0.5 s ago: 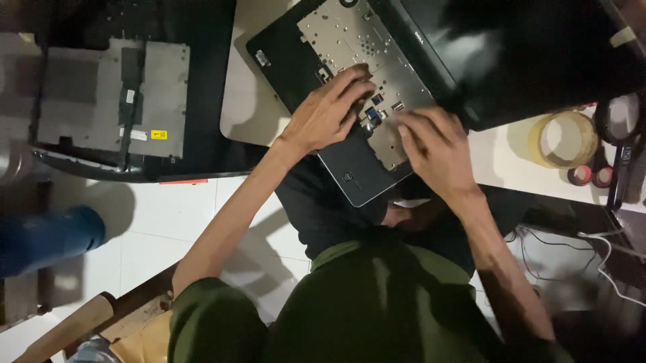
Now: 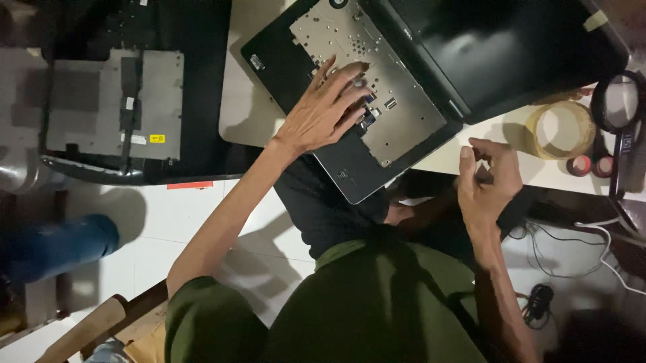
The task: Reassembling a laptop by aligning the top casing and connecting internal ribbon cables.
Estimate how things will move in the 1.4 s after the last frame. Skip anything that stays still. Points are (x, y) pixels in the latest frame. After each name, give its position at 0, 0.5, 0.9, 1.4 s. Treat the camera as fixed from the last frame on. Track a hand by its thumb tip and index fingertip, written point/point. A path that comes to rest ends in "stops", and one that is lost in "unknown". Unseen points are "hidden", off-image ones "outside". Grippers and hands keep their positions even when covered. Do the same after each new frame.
left hand: (365, 106)/(369, 92) (374, 117)/(379, 93) (291, 51)/(266, 25) (295, 94)/(254, 76)
right hand: (471, 146)/(474, 144) (464, 148)/(474, 143) (349, 218)/(369, 188) (403, 208)/(415, 191)

